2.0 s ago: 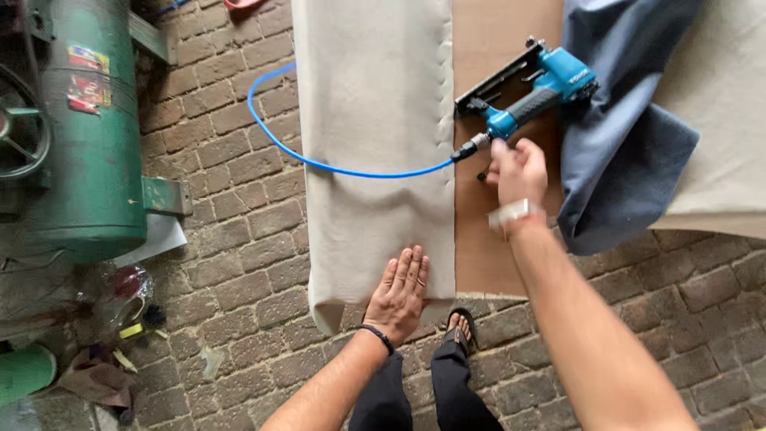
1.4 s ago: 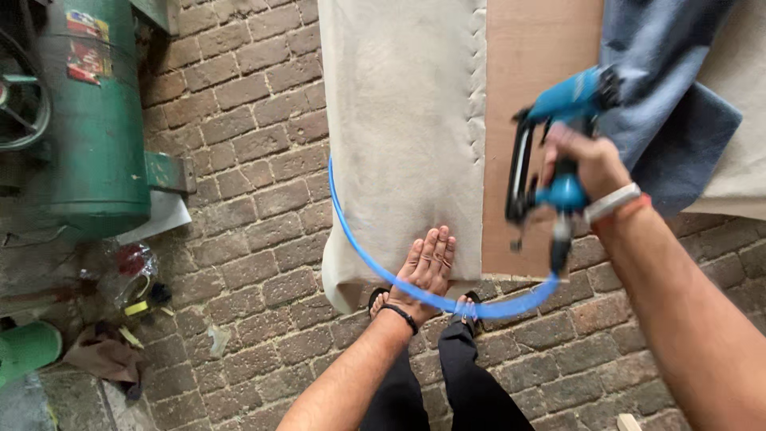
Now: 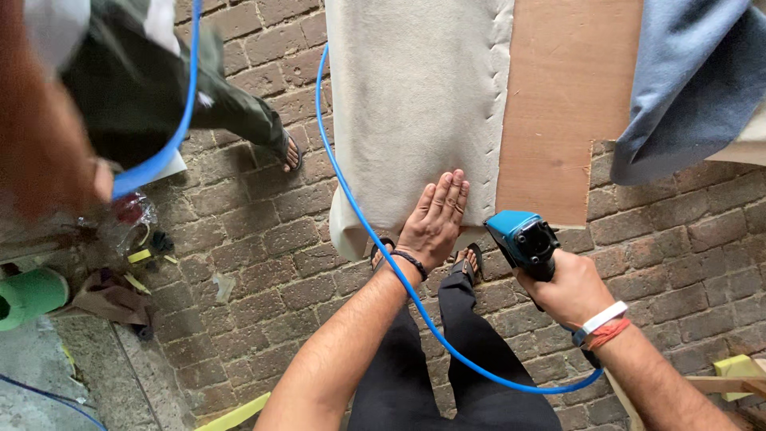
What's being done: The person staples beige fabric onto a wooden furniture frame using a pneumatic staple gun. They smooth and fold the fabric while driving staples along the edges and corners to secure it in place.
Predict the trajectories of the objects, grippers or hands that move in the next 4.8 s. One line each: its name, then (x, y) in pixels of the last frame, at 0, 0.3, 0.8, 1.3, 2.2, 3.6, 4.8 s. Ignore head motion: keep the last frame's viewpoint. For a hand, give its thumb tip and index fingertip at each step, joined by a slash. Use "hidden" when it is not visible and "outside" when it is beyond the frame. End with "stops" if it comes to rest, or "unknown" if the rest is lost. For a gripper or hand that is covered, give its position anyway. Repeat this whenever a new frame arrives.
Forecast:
blue pneumatic staple gun: (533, 257) (539, 262) (682, 194) (644, 185) (587, 313) (531, 253) (450, 195)
blue air hose: (431, 326) (425, 351) (332, 240) (355, 249) (408, 306) (431, 304) (192, 297)
beige upholstery fabric: (416, 120) (414, 121) (413, 16) outside stops
left hand: (453, 217)/(463, 182) (450, 219)/(459, 182) (428, 233)/(415, 191) (336, 292)/(325, 276) (429, 282)/(415, 262) (444, 227)/(439, 234) (208, 235)/(205, 198)
right hand: (518, 273)/(534, 270) (521, 270)/(530, 274) (643, 178)/(633, 163) (618, 155)/(605, 141) (547, 290)/(557, 274) (501, 265)/(513, 257) (484, 182)/(466, 135)

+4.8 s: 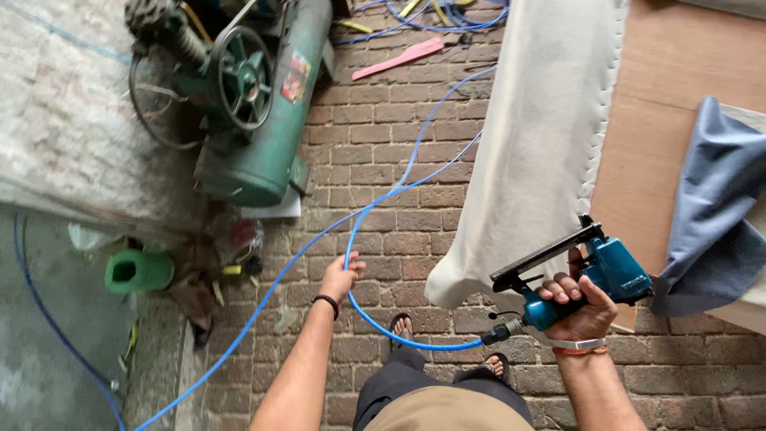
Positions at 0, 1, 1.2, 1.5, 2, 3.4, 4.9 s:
blue pneumatic staple gun: (574, 278) (606, 216) (597, 182) (594, 123) (639, 82) (637, 97) (637, 97)
blue air hose: (356, 305) (437, 102) (440, 56) outside outside (505, 8) (505, 8)
beige upholstery fabric: (545, 150) (545, 150) (545, 150) (545, 150) (545, 150) (580, 19) (592, 24)
left hand: (358, 270)/(360, 246) (446, 60)/(444, 55) (450, 15)/(448, 14) outside outside (624, 33)/(659, 26) (647, 58)/(680, 52)
right hand: (585, 280)/(575, 252) (619, 219)/(622, 205) (608, 185)/(611, 178) (608, 123)/(608, 122) (655, 80)/(651, 82) (606, 51)/(598, 55) (646, 105)/(654, 116)

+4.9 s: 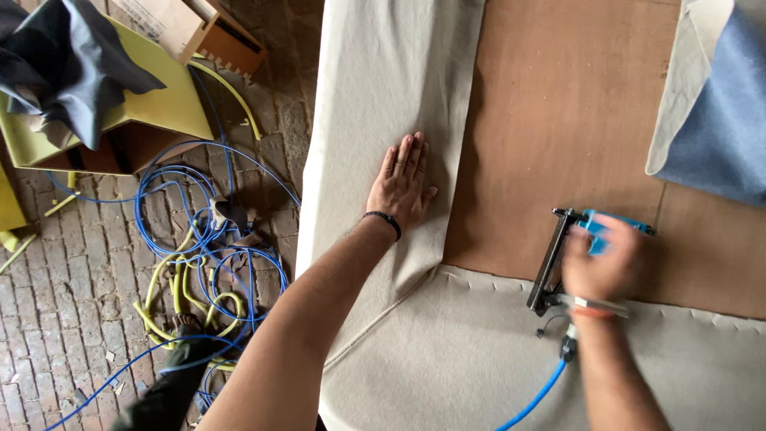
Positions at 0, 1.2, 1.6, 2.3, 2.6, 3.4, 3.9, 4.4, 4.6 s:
blue pneumatic staple gun: (580, 251) (479, 187) (461, 201) (488, 220) (529, 224) (528, 230) stops
blue air hose: (533, 402) outside outside outside outside outside stops
beige upholstery fabric: (389, 269) (403, 282) (399, 289) (390, 295) stops
left hand: (434, 189)/(423, 144) (444, 197)/(433, 147) (433, 220)/(423, 171) (426, 264)/(407, 219) (413, 277)/(401, 246) (410, 279)/(407, 263) (410, 281)/(409, 262) (412, 282)/(409, 263) (419, 289)/(417, 269)
right hand: (571, 224)/(597, 217) (491, 216)/(505, 209) (481, 231)/(494, 220) (493, 251)/(509, 227) (490, 257)/(491, 218) (417, 258)/(421, 249) (408, 251)/(425, 258) (411, 255)/(430, 253) (415, 253)/(432, 249)

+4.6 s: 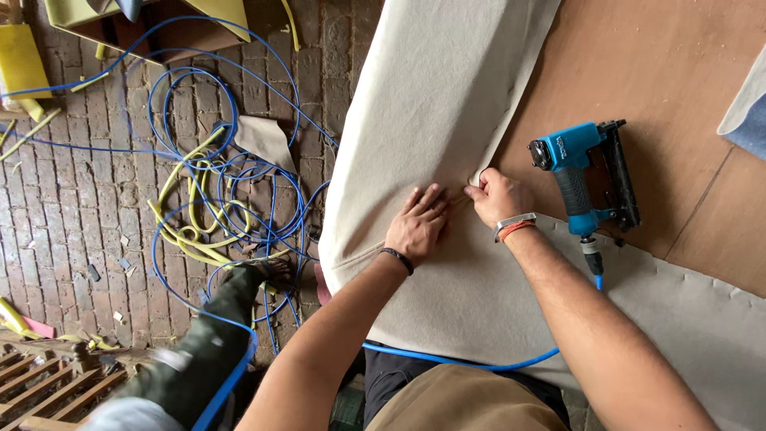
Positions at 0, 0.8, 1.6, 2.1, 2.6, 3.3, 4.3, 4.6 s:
blue pneumatic staple gun: (585, 175) (585, 175) (465, 282) (454, 270) (462, 267) (486, 226) (585, 10) (611, 11)
blue air hose: (491, 366) (491, 366) (391, 394) (373, 384) (368, 390) (257, 306) outside outside
beige upholstery fabric: (416, 221) (413, 224) (420, 241) (416, 249) (416, 238) outside stops
left hand: (454, 220)/(455, 201) (470, 201)/(478, 189) (469, 229)/(476, 216) (478, 226)/(480, 218) (493, 217)/(490, 211) (340, 182)/(341, 172) outside outside
right hand: (458, 183)/(476, 183) (518, 175)/(526, 170) (444, 274)/(450, 271) (435, 267)/(443, 252) (446, 260)/(449, 248) (482, 212)/(481, 222) outside outside

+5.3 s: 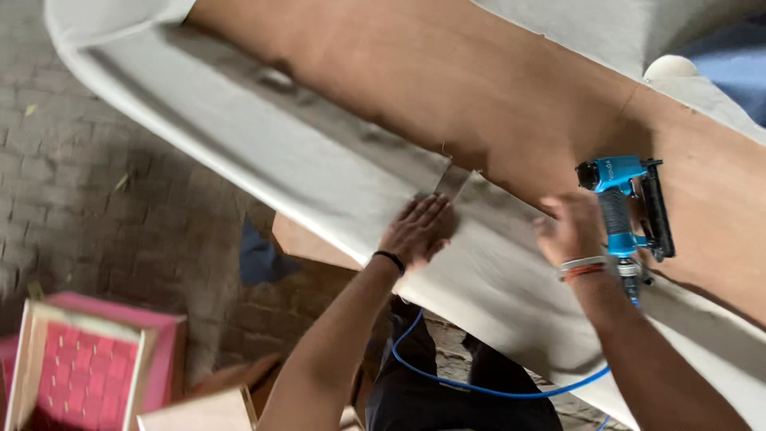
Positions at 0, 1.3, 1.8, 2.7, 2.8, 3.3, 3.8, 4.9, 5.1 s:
blue pneumatic staple gun: (625, 204) (625, 204) (628, 191) (483, 166) (500, 158) (577, 161) (577, 161) (504, 173) (485, 173)
blue air hose: (491, 391) (491, 391) (534, 402) (507, 379) (508, 378) (545, 393) (545, 393) (567, 394) (560, 390)
left hand: (450, 240)/(448, 201) (453, 224)/(445, 185) (455, 216)/(446, 179) (459, 218)/(451, 181) (458, 215)/(451, 180) (466, 242)/(460, 209) (464, 237)/(454, 202) (478, 234)/(464, 198) (478, 235)/(465, 199)
right hand: (540, 217)/(547, 193) (560, 186)/(581, 166) (598, 202)/(653, 178) (484, 181)/(498, 177) (500, 174)/(517, 165) (477, 187)/(486, 162) (462, 171)/(473, 168) (498, 189)/(514, 184) (482, 190)/(497, 183)

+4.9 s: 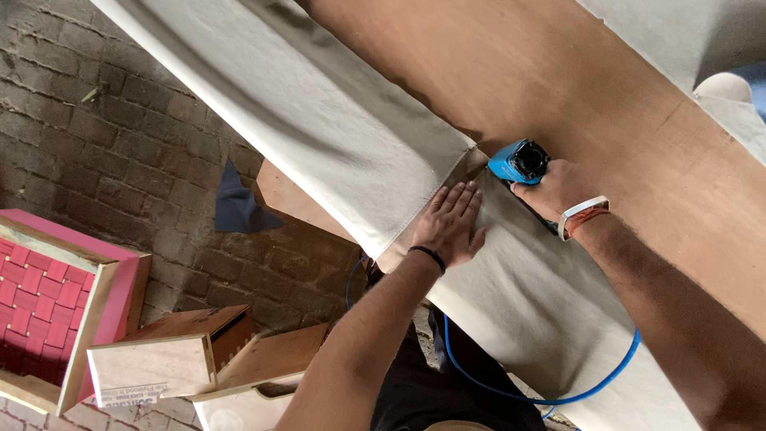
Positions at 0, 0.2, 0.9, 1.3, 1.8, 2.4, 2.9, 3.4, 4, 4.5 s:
blue pneumatic staple gun: (524, 171) (504, 167) (674, 332) outside (698, 407) (667, 369) (661, 342) (628, 307) (609, 274) (559, 225)
blue air hose: (539, 401) (533, 397) outside outside outside outside outside outside outside outside
beige upholstery fabric: (431, 210) (430, 210) (448, 241) (448, 241) (507, 316) (500, 309) (489, 294) (481, 279) (454, 253) (438, 236)
left hand: (482, 229)/(475, 189) (482, 231)/(476, 190) (499, 305)/(513, 265) (602, 360)/(623, 336) (614, 324)/(595, 307) (611, 306)/(603, 297) (567, 275)/(557, 266) (578, 258)/(570, 253) (526, 213)/(517, 204) (533, 203)/(530, 198)
right hand: (513, 187)/(530, 184) (497, 184)/(512, 180) (645, 345)/(665, 339) outside (671, 416)/(677, 408) (650, 384)/(663, 377) (643, 358)/(657, 356) (619, 322)/(629, 324) (591, 291)/(603, 289) (548, 245)/(565, 248)

